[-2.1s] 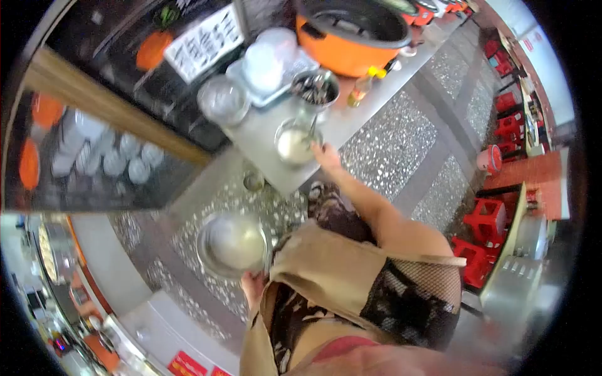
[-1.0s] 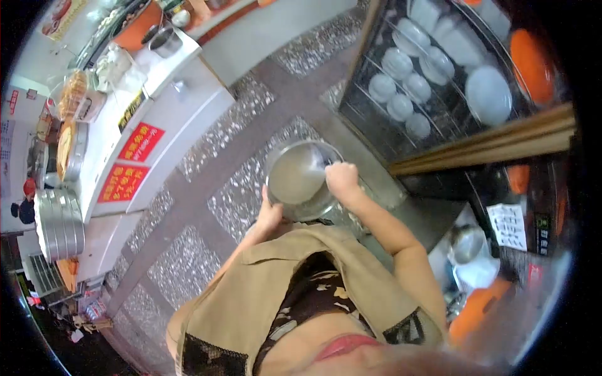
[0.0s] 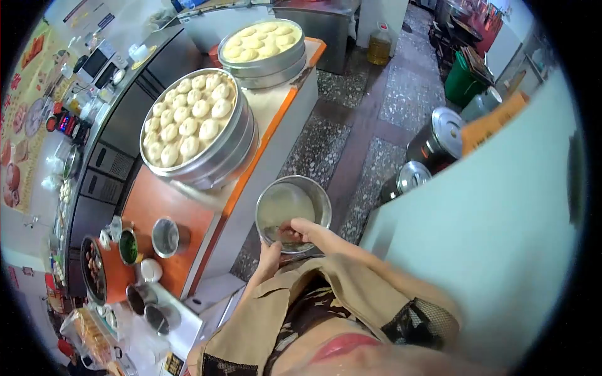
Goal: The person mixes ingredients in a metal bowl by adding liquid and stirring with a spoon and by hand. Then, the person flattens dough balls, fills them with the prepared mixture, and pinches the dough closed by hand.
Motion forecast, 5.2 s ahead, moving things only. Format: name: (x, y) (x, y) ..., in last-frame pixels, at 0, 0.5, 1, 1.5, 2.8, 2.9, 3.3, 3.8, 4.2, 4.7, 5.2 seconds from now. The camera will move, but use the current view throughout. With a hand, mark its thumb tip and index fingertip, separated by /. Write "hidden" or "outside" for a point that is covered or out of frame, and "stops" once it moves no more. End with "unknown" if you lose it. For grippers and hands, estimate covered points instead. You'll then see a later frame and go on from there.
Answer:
steel mixing bowl with batter: (293, 214) (362, 97) (346, 36) (340, 2) (217, 21) (204, 24) (174, 43) (129, 89) (97, 131) (73, 192) (57, 229)
metal spoon: (280, 231) (363, 89) (349, 31) (339, 1) (220, 18) (210, 23) (168, 41) (122, 79) (93, 123) (73, 187) (58, 221)
left hand: (281, 243)/(278, 228) (344, 96)/(341, 93) (339, 35)/(339, 37) (332, 1)/(332, 3) (218, 21)/(211, 29) (208, 21)/(203, 28) (181, 34)/(180, 40) (136, 79)/(135, 87) (99, 124)/(99, 132) (73, 184)/(74, 193) (57, 230)/(59, 234)
right hand: (280, 228)/(284, 231) (364, 96)/(363, 100) (352, 23)/(351, 22) (346, 1)/(344, 1) (217, 17)/(217, 19) (207, 23)/(207, 24) (169, 39)/(169, 41) (126, 73)/(123, 75) (98, 115)/(94, 118) (73, 180)/(73, 184) (59, 214)/(59, 216)

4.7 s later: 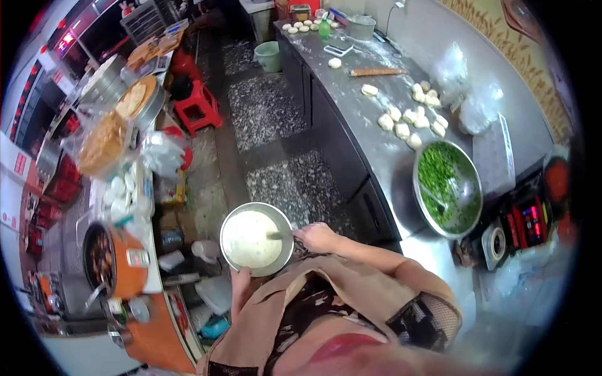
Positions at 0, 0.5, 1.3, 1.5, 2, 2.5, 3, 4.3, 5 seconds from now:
steel mixing bowl with batter: (257, 239) (287, 75) (326, 40) (329, 52) (328, 44) stops
metal spoon: (281, 235) (303, 85) (361, 33) hidden hidden hidden hidden hidden (325, 40)
large metal flour basin: (360, 27) (360, 27) (360, 27) (361, 26) (351, 9) (343, 14) (338, 18) (336, 22) (337, 28)
left hand: (251, 269)/(241, 250) (271, 85)/(269, 83) (311, 35)/(315, 40) (313, 44)/(317, 48) (335, 6)/(339, 12) (330, 14)/(332, 7) (324, 14)/(328, 4) (327, 16)/(331, 7) (330, 22)/(332, 18)
right hand: (305, 241)/(295, 233) (314, 94)/(313, 92) (352, 32)/(350, 37) (366, 30)/(365, 36) (353, 17)/(351, 20) (348, 12)/(350, 14) (340, 21)/(340, 21) (335, 32)/(337, 31) (328, 40)/(328, 42)

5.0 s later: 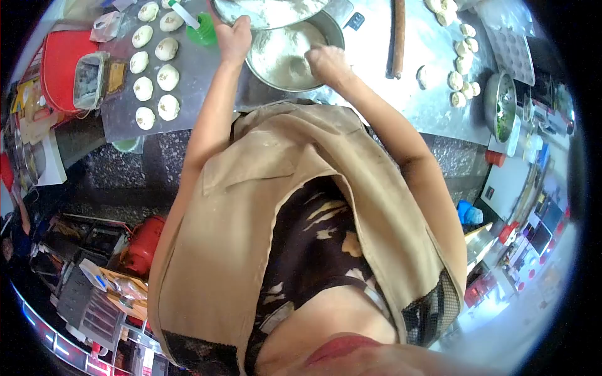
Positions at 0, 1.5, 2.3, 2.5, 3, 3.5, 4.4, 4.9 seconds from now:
metal spoon: (302, 63) hidden hidden hidden hidden hidden (301, 39) hidden
large metal flour basin: (271, 9) (297, 2) (298, 3) (292, 10) (294, 9) (289, 8) outside outside
left hand: (244, 15)/(226, 1) (253, 22)/outside (250, 19)/outside (255, 17)/outside (256, 13)/outside (257, 16)/outside outside (219, 79)/(209, 70)
right hand: (313, 60)/(315, 62) (322, 28)/(315, 16) (340, 47)/(333, 31) (328, 16)/(324, 6) (341, 51)/(333, 39) (336, 48)/(329, 40) (312, 43)/(313, 43) (316, 69)/(319, 70)

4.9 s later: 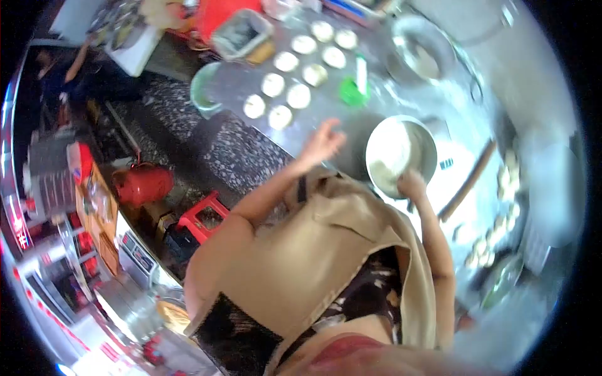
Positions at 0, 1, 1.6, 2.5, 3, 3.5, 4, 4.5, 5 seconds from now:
metal spoon: hidden hidden hidden (386, 183) (398, 146) (399, 176) (412, 169) (407, 173) (402, 176)
translucent plastic oil pitcher: (162, 13) (160, 8) (123, 11) (356, 157) (361, 147) (368, 147) (369, 148) (373, 146) (370, 142)
left hand: (342, 137)/(338, 123) (148, 17)/(146, 24) (91, 26)/(95, 24) (326, 166)/(323, 160) (351, 152)/(336, 142) (365, 154)/(359, 137) (374, 166)/(362, 144) (387, 167)/(379, 141) (384, 163)/(372, 138)
right hand: (400, 180)/(401, 182) (392, 167)/(393, 167) (389, 163)/(392, 170) (396, 187)/(397, 188) (404, 155)/(402, 154) (407, 185)/(405, 185) (421, 175)/(420, 175) (422, 165)/(421, 165) (410, 182)/(408, 181)

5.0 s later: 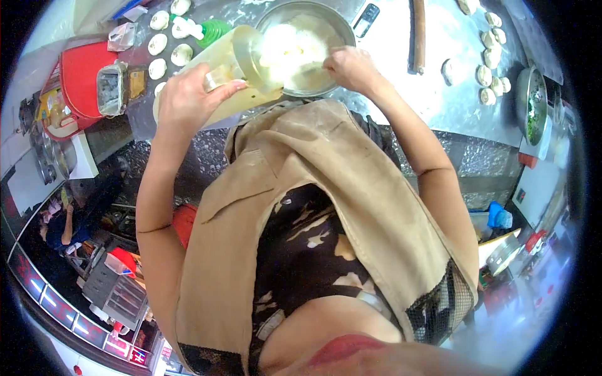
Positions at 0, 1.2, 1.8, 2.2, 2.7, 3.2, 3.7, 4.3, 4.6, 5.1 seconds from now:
metal spoon: (318, 65) hidden (306, 53) (297, 64) (306, 18) (318, 44) (323, 24) (338, 26) (315, 28) (314, 34)
translucent plastic oil pitcher: (224, 77) (212, 88) (216, 86) (207, 89) (207, 93) (201, 100) (209, 98) (238, 94) (238, 97) (194, 128)
left hand: (242, 85)/(212, 77) (237, 96)/(205, 90) (233, 94)/(210, 85) (231, 92)/(207, 87) (225, 98)/(206, 89) (226, 100)/(206, 93) (242, 99)/(208, 93) (264, 99)/(229, 88) (232, 103)/(214, 91) (157, 163)/(179, 159)
right hand: (330, 63)/(329, 64) (331, 43)/(332, 43) (320, 61)/(322, 63) (318, 63)/(317, 64) (318, 25)/(320, 26) (332, 43)/(334, 42) (340, 31)/(339, 29) (355, 37)/(352, 33) (327, 33)/(328, 34) (329, 39)/(331, 39)

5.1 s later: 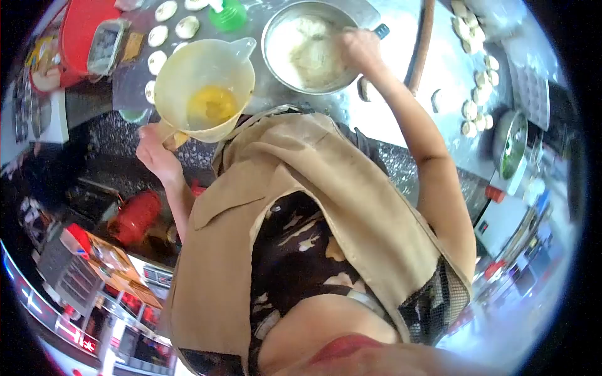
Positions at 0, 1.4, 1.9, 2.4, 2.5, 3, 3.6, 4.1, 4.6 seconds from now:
steel mixing bowl with batter: (311, 47) (311, 47) (311, 47) (315, 52) (309, 50) stops
metal spoon: (328, 38) (323, 79) (315, 76) (306, 72) (292, 65) (307, 47) (329, 43) (282, 64) (282, 51)
translucent plastic oil pitcher: (204, 90) (39, 78) (43, 76) stops
left hand: (142, 127)/(166, 129) (43, 80)/(48, 77) (231, 59)/(232, 41) (277, 32)/(272, 22) (269, 39)/(261, 30) (265, 25)/(263, 16) (267, 24)/(265, 20) stops
right hand: (342, 45)/(343, 46) (331, 87)/(337, 90) (321, 33)/(317, 26) (310, 73)/(313, 74) (297, 61)/(298, 66) (312, 60)/(313, 59) (332, 55)/(333, 59) (297, 74)/(298, 75) (291, 60)/(290, 61)

